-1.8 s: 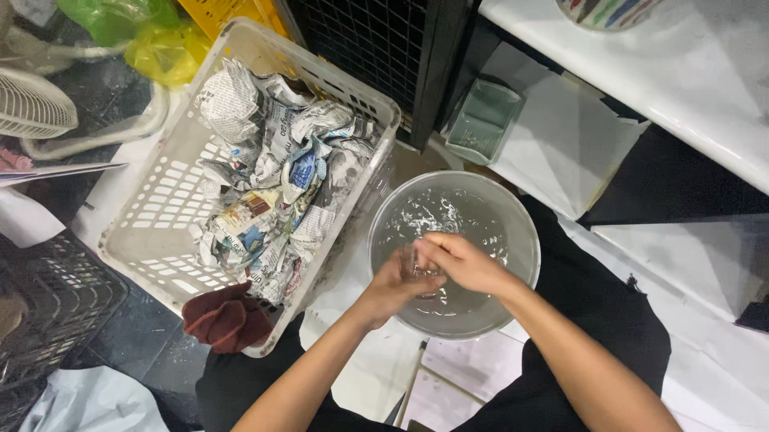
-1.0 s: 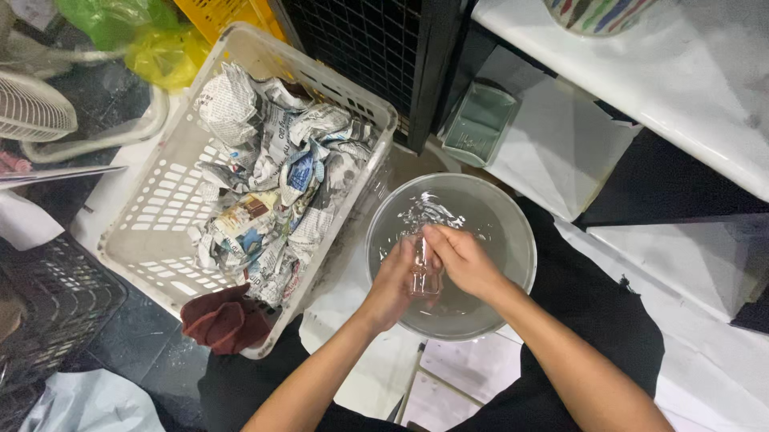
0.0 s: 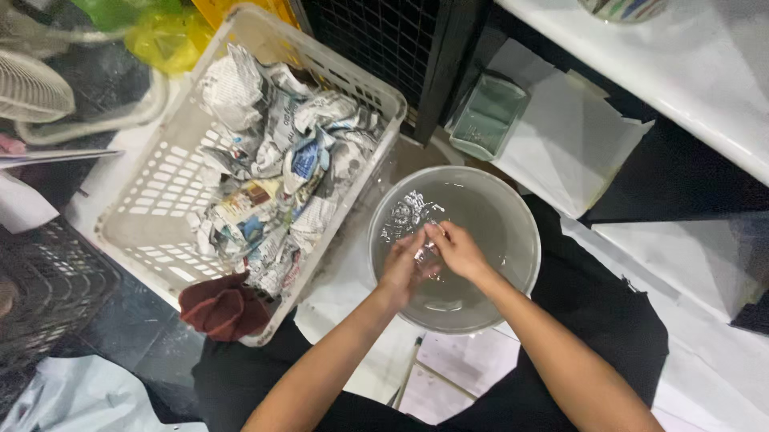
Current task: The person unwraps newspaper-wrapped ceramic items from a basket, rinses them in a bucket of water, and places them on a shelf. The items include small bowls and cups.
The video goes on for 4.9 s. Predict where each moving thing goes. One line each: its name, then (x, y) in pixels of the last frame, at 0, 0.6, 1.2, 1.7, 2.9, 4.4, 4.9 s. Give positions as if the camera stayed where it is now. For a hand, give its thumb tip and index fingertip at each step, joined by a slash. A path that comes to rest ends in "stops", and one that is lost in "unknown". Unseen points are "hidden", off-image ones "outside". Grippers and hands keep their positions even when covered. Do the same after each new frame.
small clear glass cup: (429, 256) (433, 251) (436, 255) (439, 258) (438, 260) (444, 248) (443, 239)
left hand: (419, 228)/(431, 229) (426, 224)/(427, 233) (431, 230)/(426, 245) (444, 236)/(434, 252) (420, 233)/(429, 236) (434, 231)/(445, 254) (449, 229)/(423, 229)
right hand: (426, 228)/(433, 243) (429, 229)/(441, 244) (438, 224)/(440, 238) (449, 220)/(445, 230) (452, 239)/(442, 242) (452, 224)/(453, 236) (459, 220)/(453, 236)

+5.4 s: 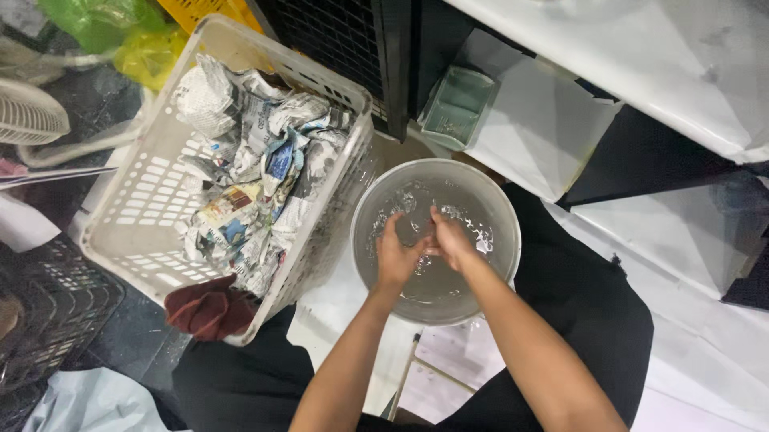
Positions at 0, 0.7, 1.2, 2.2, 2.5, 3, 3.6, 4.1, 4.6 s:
small clear glass cup: (415, 228) (405, 244) (411, 244) (415, 233) (419, 230) (429, 220) (413, 219) (422, 216) hidden
green rectangular divided ceramic dish: (458, 107) (458, 107) (458, 107) (458, 107) (458, 107) (458, 107) (489, 118) (559, 152) (564, 134)
left hand: (429, 239)/(405, 212) (422, 256)/(407, 213) (434, 256)/(413, 208) (393, 253)/(395, 221) (393, 249)/(393, 219) (436, 141)/(422, 142) (470, 126)/(451, 123) (555, 140)/(550, 144) (482, 160)/(486, 140)
right hand: (435, 209)/(427, 223) (442, 243)/(416, 209) (422, 258)/(425, 203) (407, 248)/(428, 211) (418, 244)/(439, 209) (407, 248)/(431, 211) (399, 255)/(408, 223) (397, 253)/(418, 214) (424, 216)/(448, 179)

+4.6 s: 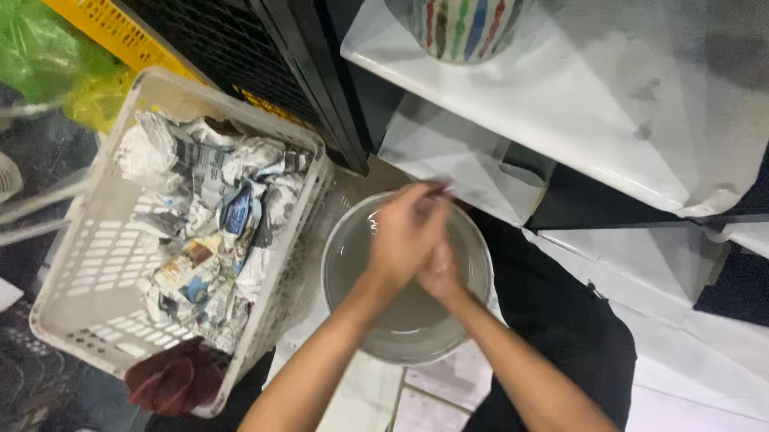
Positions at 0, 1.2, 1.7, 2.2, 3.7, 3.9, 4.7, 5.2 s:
small clear glass cup: hidden (413, 143) (399, 92) stops
crumpled newspaper wrapper with blue lettering: (149, 150) (149, 150) (149, 150) (149, 150) (158, 174) (203, 222) (320, 281) (331, 271)
left hand: (442, 206)/(444, 185) (366, 304)/(369, 284) (340, 338)/(356, 299) (210, 280)/(196, 264) (192, 264)/(142, 245) (187, 281)/(127, 229) (293, 302)/(292, 247) (312, 290)/(305, 243)
right hand: (395, 256)/(415, 217) (427, 144)/(442, 138) (402, 290)/(393, 272) (249, 286)/(251, 273) (135, 191)/(179, 132) (184, 185)/(195, 196) (401, 254)/(411, 236) (339, 309)/(331, 287)

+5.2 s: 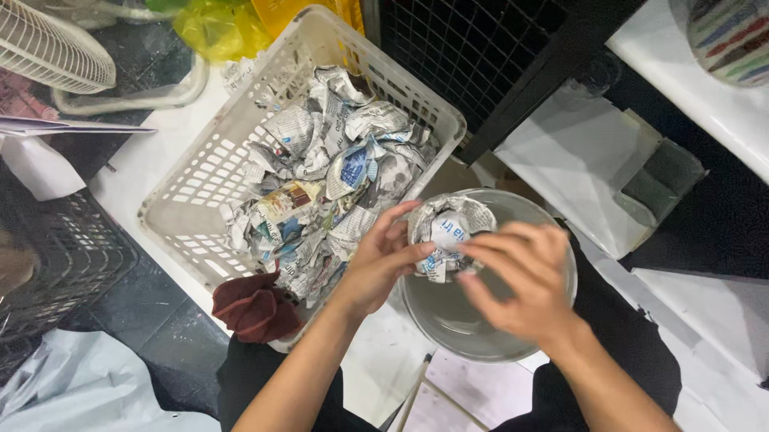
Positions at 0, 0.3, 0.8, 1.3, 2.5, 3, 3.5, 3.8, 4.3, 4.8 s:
small pale white-green ceramic bowl: hidden hidden hidden hidden (427, 241) (428, 259) (432, 252) (433, 250) (437, 256) (428, 265)
crumpled newspaper wrapper with blue lettering: (449, 236) (454, 228) (446, 216) (437, 207) (471, 215) (461, 220) (453, 202) (453, 197) (460, 205) (452, 221)
left hand: (428, 250)/(419, 204) (426, 238)/(420, 198) (400, 221)/(394, 189) (387, 212)/(397, 192) (404, 225)/(397, 192) (400, 236)/(410, 210) (400, 229)/(409, 208) (401, 231)/(406, 208) (421, 241)/(410, 196) (403, 272)/(424, 228)
right hand: (462, 275)/(465, 250) (442, 279)/(448, 256) (466, 294)/(491, 272) (452, 279)/(471, 267) (538, 199)/(507, 191) (521, 189)/(507, 188) (537, 173)/(567, 153) (477, 249)/(483, 213) (458, 258)/(456, 223) (448, 268)/(443, 235)

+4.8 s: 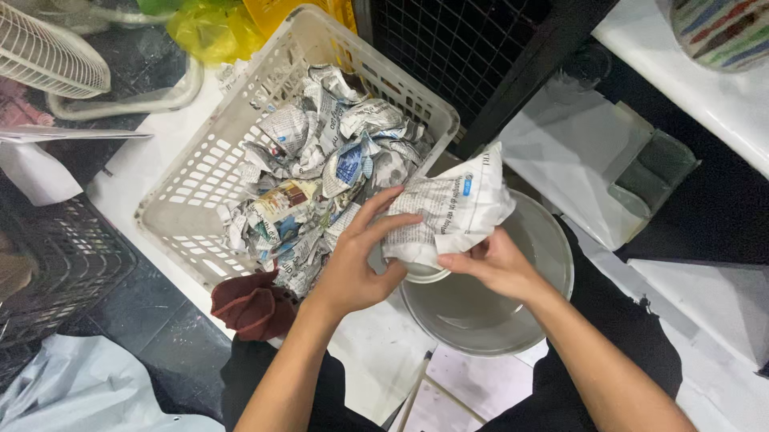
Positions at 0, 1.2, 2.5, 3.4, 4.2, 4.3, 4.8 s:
small pale white-green ceramic bowl: (425, 258) (451, 217) (425, 233) (458, 228) (544, 258) (554, 255) (570, 144)
crumpled newspaper wrapper with blue lettering: (447, 214) (392, 172) (239, 191) (224, 181) stops
left hand: (399, 264)/(420, 220) (319, 204)/(323, 190) (242, 228)/(244, 208) (238, 226)/(221, 207) (504, 273)/(494, 224) (510, 266)/(499, 223) (544, 167)/(534, 155)
right hand: (444, 261)/(439, 229) (472, 228)/(465, 200) (443, 242)/(435, 208) (467, 224)/(427, 232) (563, 259)/(533, 238) (587, 254)/(551, 235) (607, 191)/(617, 169)

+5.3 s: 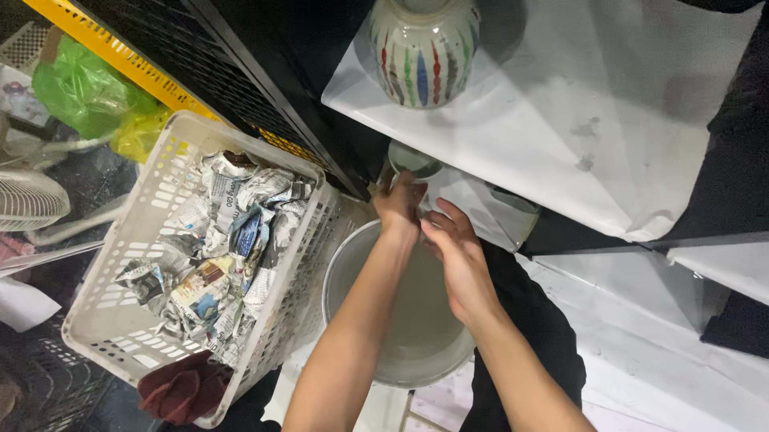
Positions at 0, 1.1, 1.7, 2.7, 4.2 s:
small pale white-green ceramic bowl: (415, 160) (433, 151) stops
small newspaper-wrapped bundle: (189, 215) (189, 215) (189, 215) (193, 227) (290, 299)
left hand: (410, 175)/(396, 166) (319, 287)/(325, 271) (235, 289)/(220, 264) (235, 296)/(212, 276) (268, 312)/(305, 271)
right hand: (430, 226)/(437, 202) (378, 269)/(375, 247) (232, 276)/(198, 253) (195, 243)/(193, 201) (298, 352)/(306, 302)

